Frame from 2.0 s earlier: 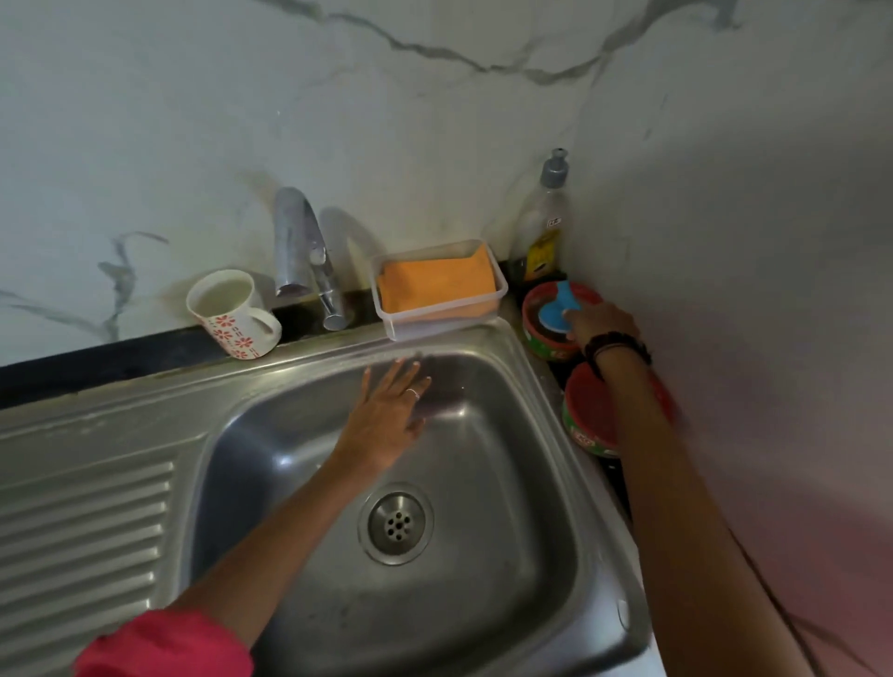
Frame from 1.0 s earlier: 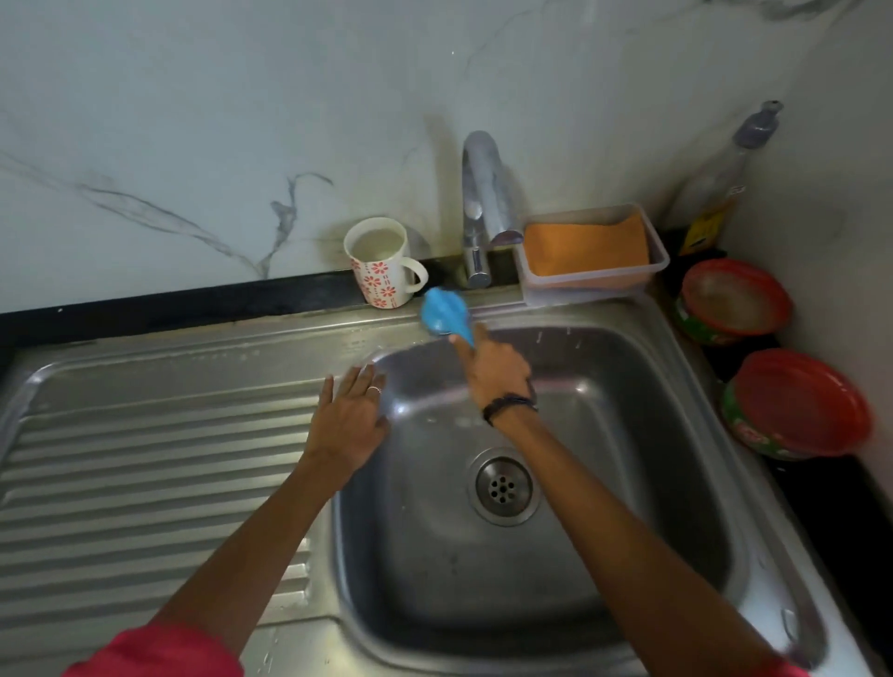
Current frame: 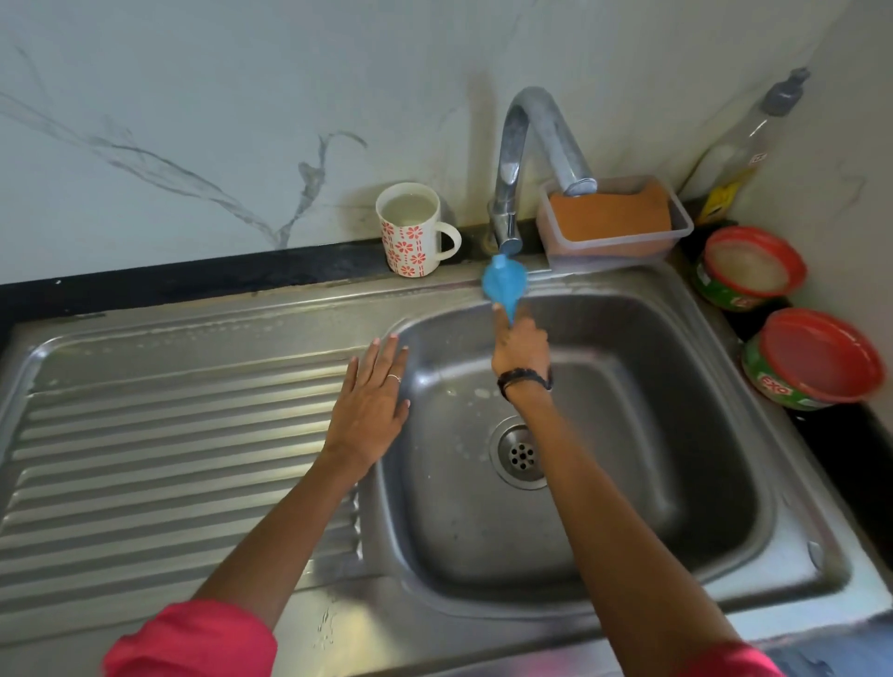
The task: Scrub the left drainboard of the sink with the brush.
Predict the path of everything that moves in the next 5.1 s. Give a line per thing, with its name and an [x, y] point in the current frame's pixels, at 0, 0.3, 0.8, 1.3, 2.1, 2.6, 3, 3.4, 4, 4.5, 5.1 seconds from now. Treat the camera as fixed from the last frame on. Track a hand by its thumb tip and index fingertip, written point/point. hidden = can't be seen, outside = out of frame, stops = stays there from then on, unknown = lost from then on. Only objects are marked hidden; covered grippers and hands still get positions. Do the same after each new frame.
blue scrub brush: [505, 283] [505, 282] [618, 312] [655, 294] [633, 268] [649, 259] [567, 260] [567, 263] [663, 268] [683, 273] [713, 328]
clear plastic container with orange cloth: [613, 223] [613, 223] [613, 223] [636, 201] [642, 168] [629, 167] [638, 179] [634, 183] [637, 195] [627, 221] [629, 220]
left hand: [407, 388]/[402, 333] [416, 367]/[424, 317] [564, 282]/[556, 238] [599, 217]/[589, 211] [602, 175]/[588, 181] [586, 182]/[569, 187] [601, 191]/[595, 191] [600, 196]/[587, 198] [606, 203]/[599, 200] [602, 229]/[587, 225] [609, 241]/[589, 239]
right hand: [499, 304]/[505, 324] [502, 301]/[509, 319] [622, 332]/[610, 345] [657, 317]/[655, 341] [634, 289]/[628, 306] [650, 271]/[647, 291] [580, 265]/[573, 287] [579, 273]/[567, 291] [667, 284]/[664, 292] [681, 296]/[690, 295] [714, 354]/[721, 348]

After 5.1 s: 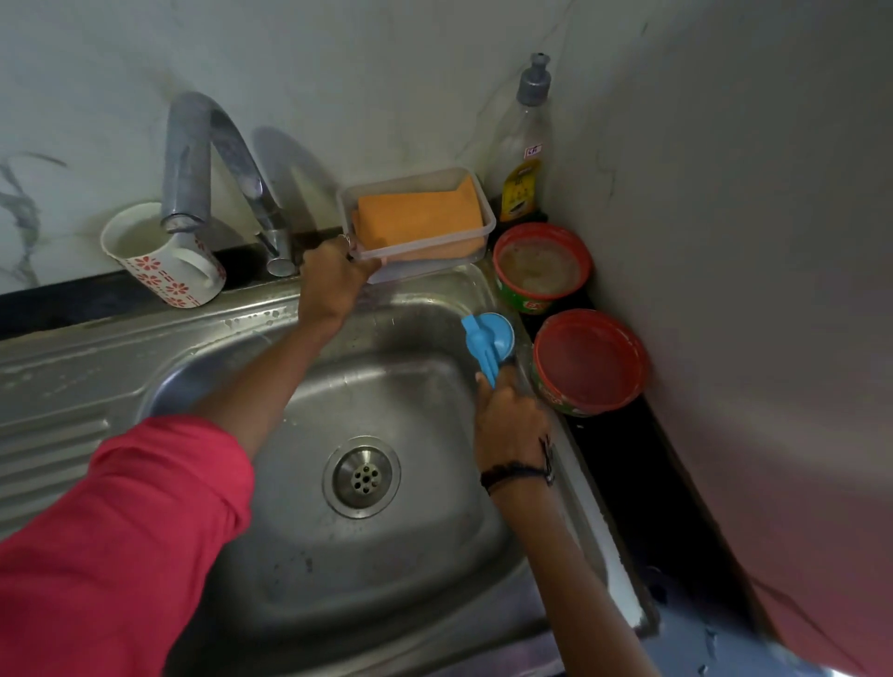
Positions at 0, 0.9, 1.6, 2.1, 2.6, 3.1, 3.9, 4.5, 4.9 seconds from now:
blue scrub brush: [488, 341] [516, 417] [518, 420] [529, 445] [567, 537] [584, 575] [581, 439] [539, 261] [551, 236]
left hand: [381, 253]/[368, 251] [472, 548]/[465, 515] [454, 646]/[468, 593] [450, 644]/[447, 601] outside/[379, 650] outside/[376, 651] [442, 575]/[434, 513] [481, 442]/[470, 379] [477, 485]/[455, 408]
right hand: [483, 371]/[504, 359] [518, 461]/[546, 432] [521, 457]/[547, 435] [534, 483]/[554, 469] [574, 582]/[588, 567] [587, 619]/[601, 600] [597, 463]/[604, 453] [549, 259]/[555, 251] [571, 246]/[582, 239]

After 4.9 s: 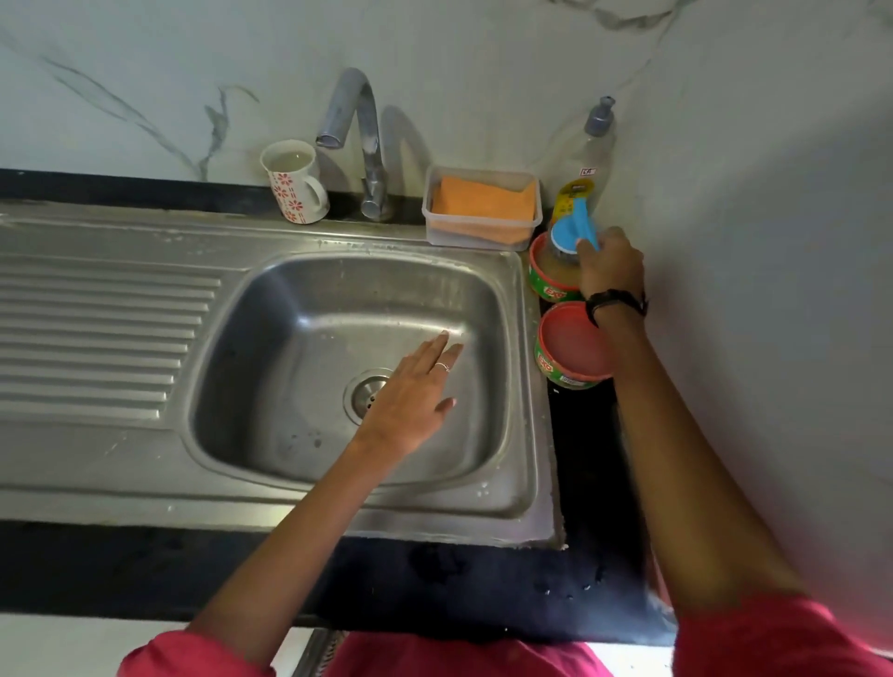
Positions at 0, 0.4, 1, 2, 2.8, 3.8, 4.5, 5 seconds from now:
blue scrub brush: [575, 232] [511, 425] [504, 510] [487, 497] [287, 492] [329, 523] [278, 488] [334, 495]
left hand: [458, 388]/[460, 328] [398, 479]/[397, 423] [316, 523]/[327, 462] [255, 536]/[262, 475] [230, 536]/[218, 475] [187, 557]/[172, 499] [175, 563]/[148, 502] [172, 567]/[145, 505]
right hand: [586, 241]/[600, 242] [528, 432]/[530, 438] [510, 533]/[523, 517] [492, 518]/[509, 503] [293, 512]/[314, 484] [331, 544]/[351, 515] [291, 499]/[312, 486] [339, 513]/[362, 498]

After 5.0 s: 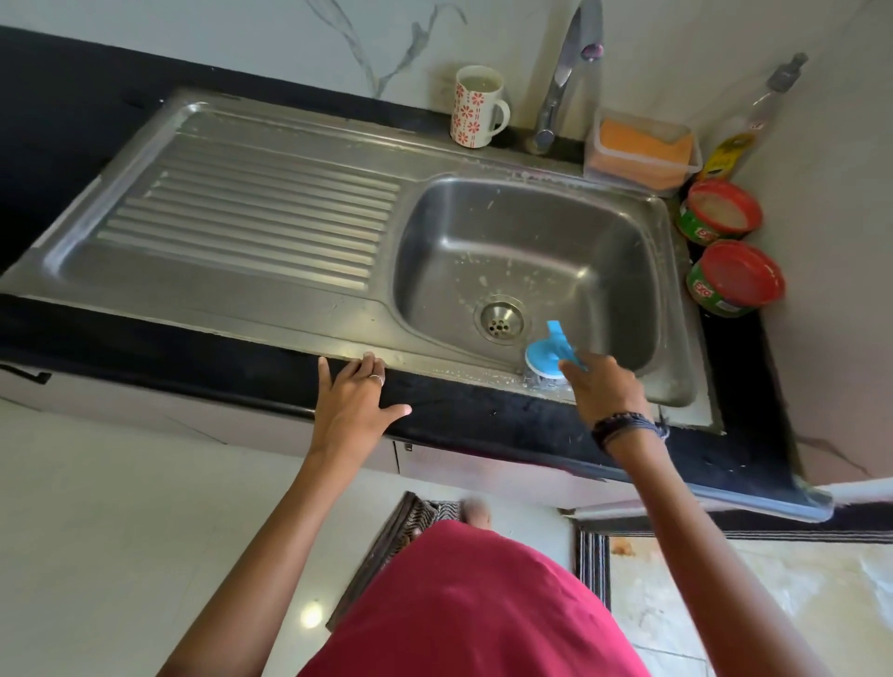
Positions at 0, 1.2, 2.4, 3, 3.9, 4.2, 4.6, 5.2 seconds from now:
blue scrub brush: [553, 355] [683, 234] [744, 163] [418, 288] [388, 331] [293, 300] [399, 319] [345, 303]
left hand: [408, 397]/[377, 350] [527, 329]/[524, 278] [650, 257]/[674, 201] [328, 354]/[294, 313] [280, 358]/[228, 323] [279, 356]/[227, 317] [282, 358]/[224, 315] [285, 363]/[206, 312]
right hand: [568, 364]/[570, 363] [693, 245]/[697, 269] [757, 171]/[749, 178] [439, 293]/[443, 301] [409, 343]/[405, 351] [319, 303]/[320, 315] [423, 327]/[425, 346] [362, 313]/[361, 321]

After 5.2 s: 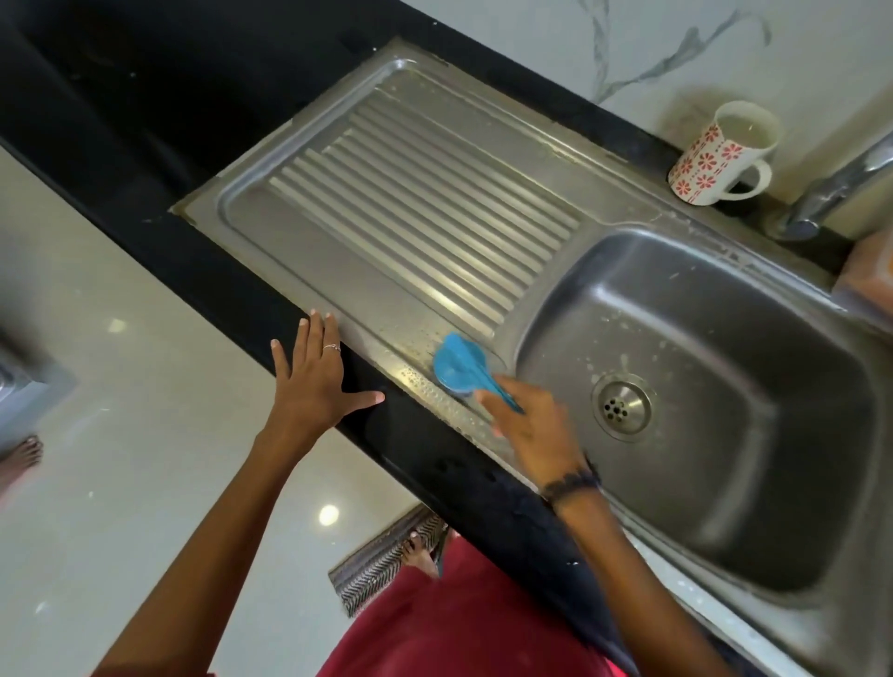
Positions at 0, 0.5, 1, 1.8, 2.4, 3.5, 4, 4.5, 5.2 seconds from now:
blue scrub brush: [463, 366] [356, 288] [392, 329] [255, 237] [253, 247] [189, 180] [236, 141] [319, 70] [350, 53]
left hand: [379, 389]/[329, 307] [379, 388]/[311, 316] [386, 382]/[311, 309] [264, 308]/[211, 227] [235, 300]/[179, 227] [198, 225]/[177, 143] [218, 205]/[231, 125] [228, 156]/[242, 112] [257, 103]/[270, 69]
right hand: [476, 389]/[472, 389] [365, 301]/[366, 315] [407, 343]/[405, 357] [258, 250]/[276, 257] [254, 260]/[274, 263] [184, 187]/[208, 198] [228, 151]/[248, 165] [315, 75]/[335, 94] [340, 66]/[361, 80]

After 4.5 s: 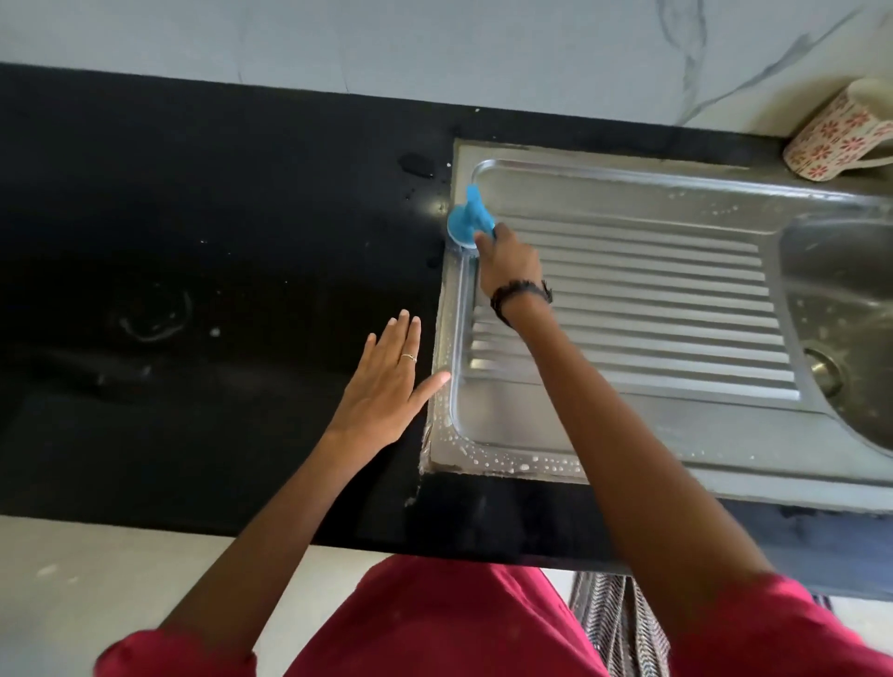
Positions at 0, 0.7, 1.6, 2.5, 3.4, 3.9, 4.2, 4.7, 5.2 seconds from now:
blue scrub brush: [473, 222] [476, 187] [467, 214] [695, 202] outside outside outside outside [542, 179]
left hand: [448, 370]/[413, 310] [414, 290]/[402, 245] [427, 246]/[419, 201] [546, 219]/[555, 173] outside outside outside [746, 238]/[769, 198] [535, 247]/[530, 199]
right hand: [485, 231]/[490, 237] [482, 206]/[490, 208] [464, 229]/[476, 237] [730, 202]/[709, 233] outside outside outside outside [545, 201]/[543, 207]

